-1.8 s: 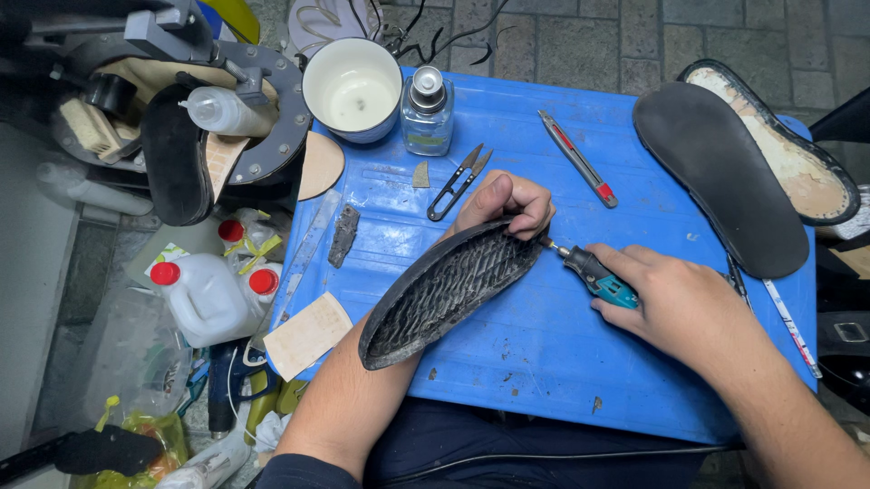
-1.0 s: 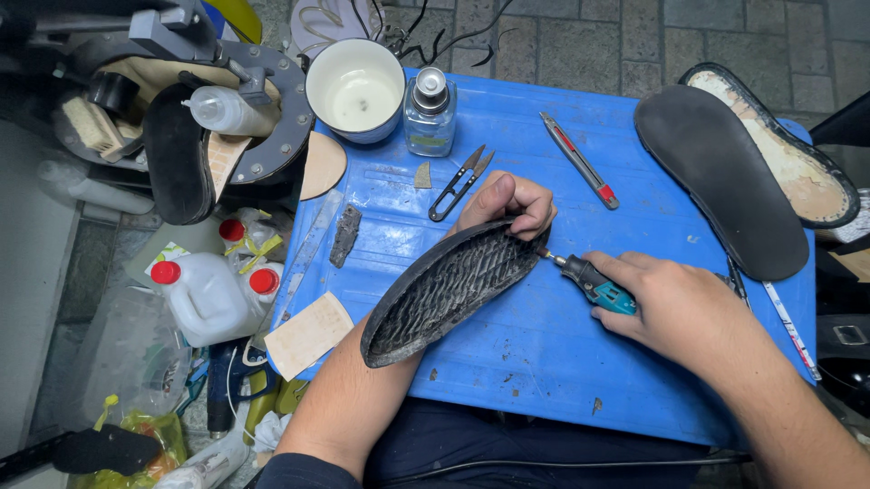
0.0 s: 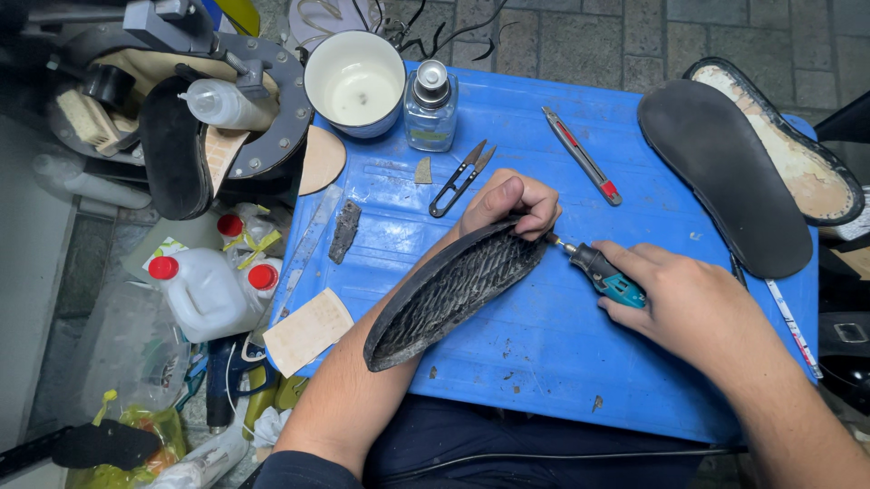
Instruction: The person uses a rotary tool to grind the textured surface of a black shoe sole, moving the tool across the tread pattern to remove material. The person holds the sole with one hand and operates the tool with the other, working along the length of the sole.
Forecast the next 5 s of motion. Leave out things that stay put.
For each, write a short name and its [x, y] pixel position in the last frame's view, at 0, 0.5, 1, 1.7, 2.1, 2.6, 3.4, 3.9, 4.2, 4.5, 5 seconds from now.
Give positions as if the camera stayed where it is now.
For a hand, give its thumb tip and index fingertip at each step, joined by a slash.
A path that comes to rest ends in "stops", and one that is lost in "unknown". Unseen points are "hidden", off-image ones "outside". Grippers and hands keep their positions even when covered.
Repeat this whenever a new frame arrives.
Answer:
black textured rubber shoe sole: [455, 289] [458, 296] [456, 299] [456, 310] [462, 260] [470, 258] [485, 299] [467, 290] [472, 296] [474, 302] [472, 304]
teal and black rotary tool: [636, 299] [631, 304] [625, 314] [628, 318] [667, 295] [641, 273] [631, 279] [636, 281] [668, 300] [643, 286] [634, 280]
left hand: [508, 182]/[512, 232] [515, 187]/[514, 232] [519, 190]/[513, 232] [530, 209]/[517, 235] [482, 154]/[491, 193] [463, 144]/[499, 200] [487, 154]/[513, 222] [487, 122]/[507, 203] [517, 135]/[515, 213] [544, 153]/[522, 221] [558, 167]/[524, 220]
right hand: [599, 309]/[594, 242] [598, 314]/[593, 252] [593, 321]/[586, 260] [591, 328]/[585, 267] [638, 267]/[622, 244] [654, 234]/[618, 213] [641, 235]/[613, 217] [637, 244]/[625, 214] [634, 303]/[629, 243] [601, 298]/[591, 236] [599, 293]/[584, 229]

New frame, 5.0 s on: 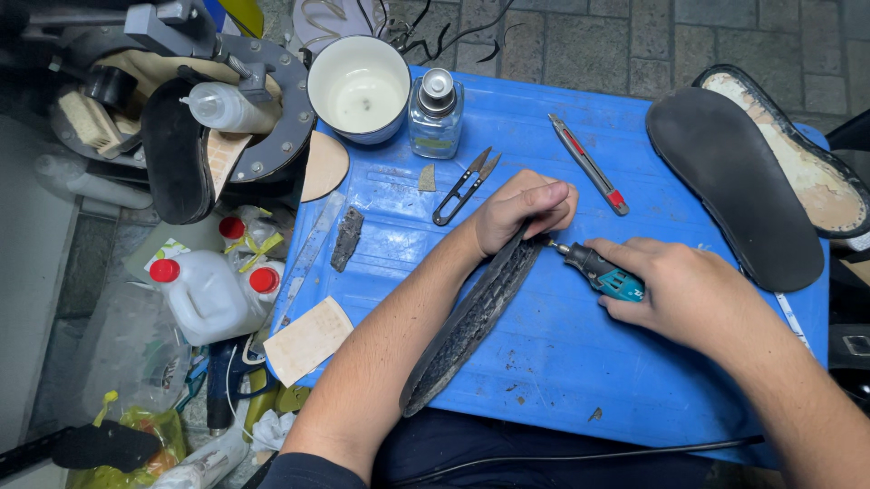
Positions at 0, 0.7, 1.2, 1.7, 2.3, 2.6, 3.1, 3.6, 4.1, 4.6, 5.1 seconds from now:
black textured rubber shoe sole: [473, 316] [471, 317] [467, 316] [470, 324] [472, 327] [472, 325] [475, 325] [475, 327] [475, 321] [477, 329] [492, 323]
teal and black rotary tool: [636, 293] [639, 285] [640, 290] [634, 305] [632, 309] [632, 312] [633, 313] [637, 306] [640, 318] [636, 328] [682, 306]
left hand: [561, 180]/[526, 232] [558, 188]/[523, 231] [554, 187]/[521, 230] [567, 206]/[542, 239] [575, 216]/[530, 233] [576, 215]/[530, 231] [574, 220]/[524, 237] [573, 223]/[526, 237] [567, 220]/[539, 240] [577, 233]/[535, 241] [557, 235]/[559, 196]
right hand: [601, 306]/[587, 241] [605, 302]/[589, 239] [606, 305]/[590, 242] [597, 314]/[585, 252] [594, 323]/[577, 258] [594, 322]/[578, 257] [597, 323]/[579, 259] [601, 318]/[587, 253] [603, 330]/[584, 262] [601, 338]/[584, 271] [673, 270]/[645, 237]

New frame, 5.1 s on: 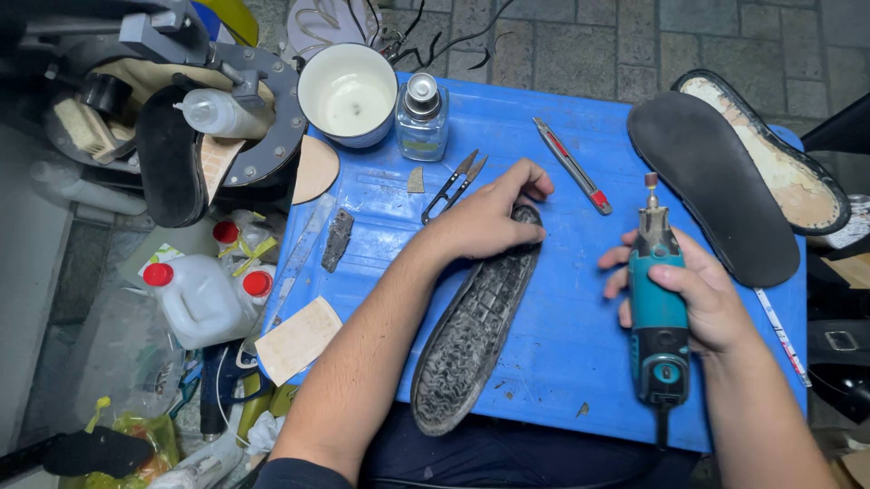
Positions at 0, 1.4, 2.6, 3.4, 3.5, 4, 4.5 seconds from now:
black textured rubber shoe sole: [477, 322] [511, 327] [487, 299] [482, 310] [482, 311] [481, 311] [478, 317]
teal and black rotary tool: [659, 303] [626, 324] [656, 326] [633, 295] [631, 303] [630, 304] [626, 310]
left hand: [539, 235]/[540, 197] [536, 233]/[570, 194] [552, 186]/[569, 204] [555, 196]/[566, 219] [555, 197]/[565, 222] [556, 197]/[563, 223] [557, 204]/[566, 225]
right hand: [650, 267]/[624, 236] [641, 293]/[603, 259] [621, 310]/[616, 257] [596, 311]/[576, 244] [595, 317]/[574, 250] stops

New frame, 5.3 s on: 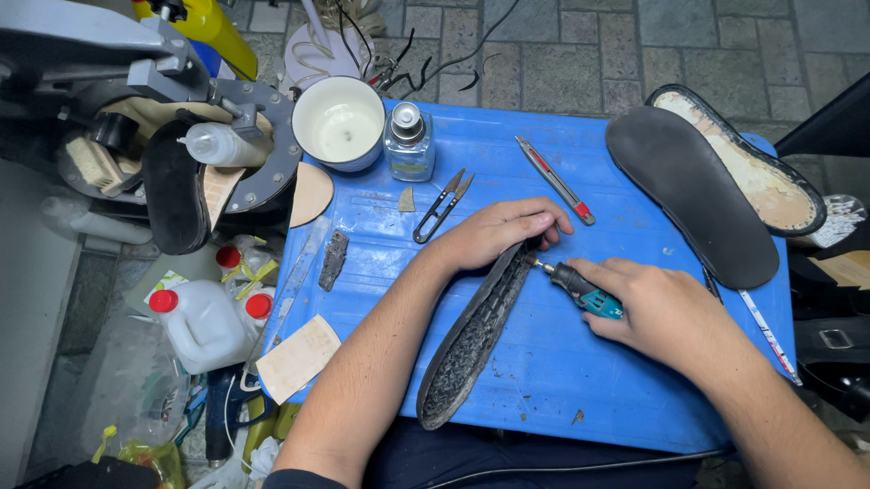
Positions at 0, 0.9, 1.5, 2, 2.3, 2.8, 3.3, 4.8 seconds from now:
teal and black rotary tool: [614, 314] [613, 328] [606, 329] [607, 328] [608, 328] [609, 324] [605, 334] [604, 340]
left hand: [549, 219]/[566, 233] [552, 219]/[572, 228] [555, 220]/[577, 228] [556, 221]/[577, 228] [557, 222]/[578, 229] [556, 223]/[577, 229] [555, 223]/[577, 229] [553, 214]/[578, 216]
right hand: [583, 324]/[564, 261] [575, 337]/[559, 276] [575, 338]/[556, 276] [573, 334]/[559, 274] [573, 336]/[559, 275] [575, 332]/[563, 273] [570, 337]/[558, 278] [567, 342]/[555, 280]

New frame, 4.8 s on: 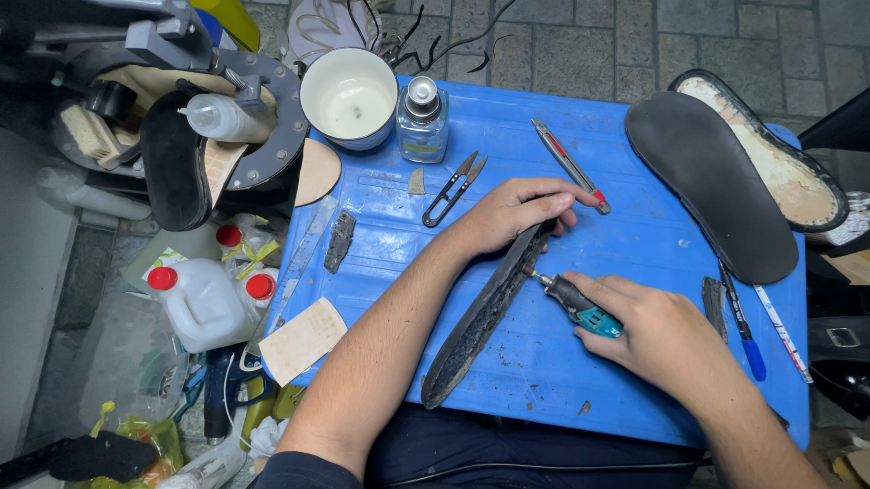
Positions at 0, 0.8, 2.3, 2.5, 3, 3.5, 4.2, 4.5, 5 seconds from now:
teal and black rotary tool: [614, 331] [620, 328] [607, 339] [606, 339] [606, 343] [604, 344] [605, 350] [599, 354] [602, 346]
right hand: [576, 332]/[566, 269] [582, 330]/[571, 266] [569, 340]/[558, 276] [569, 340]/[558, 277] [569, 344]/[554, 281] [569, 343]/[558, 279] [567, 347]/[552, 283] stops

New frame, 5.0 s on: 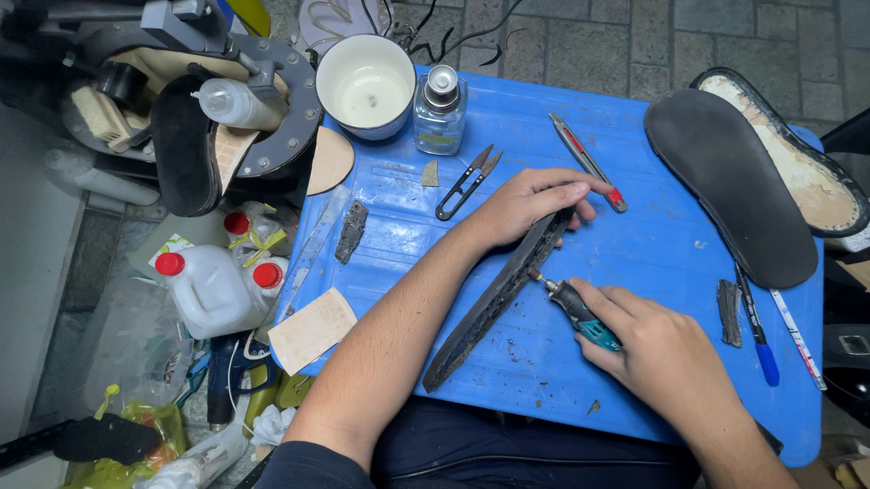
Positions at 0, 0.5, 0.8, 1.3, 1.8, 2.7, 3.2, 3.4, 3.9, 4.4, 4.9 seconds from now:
black textured rubber shoe sole: [498, 296] [507, 267] [509, 267] [511, 280] [512, 281] [509, 280] [509, 278] [507, 279] [508, 277] [506, 273] [532, 244]
teal and black rotary tool: [613, 345] [644, 330] [641, 331] [643, 319] [636, 317] [629, 327] [631, 320] [628, 320] [611, 349] [612, 349] [648, 306]
left hand: [585, 190]/[607, 191] [557, 142]/[571, 167] [563, 148]/[569, 191] [574, 165]/[568, 209] [581, 168]/[562, 219] [577, 164]/[585, 178] [573, 165]/[580, 184] [575, 163]/[581, 184] [575, 159]/[574, 199] [565, 156]/[586, 165] [516, 120]/[576, 139]
right hand: [572, 344]/[566, 281] [608, 339]/[612, 273] [610, 350]/[608, 271] [612, 334]/[586, 258] [617, 333]/[581, 261] [614, 342]/[569, 273] [606, 336]/[570, 265] [603, 336]/[568, 264] [590, 358]/[554, 286] [592, 359]/[555, 286] [646, 310]/[616, 262]

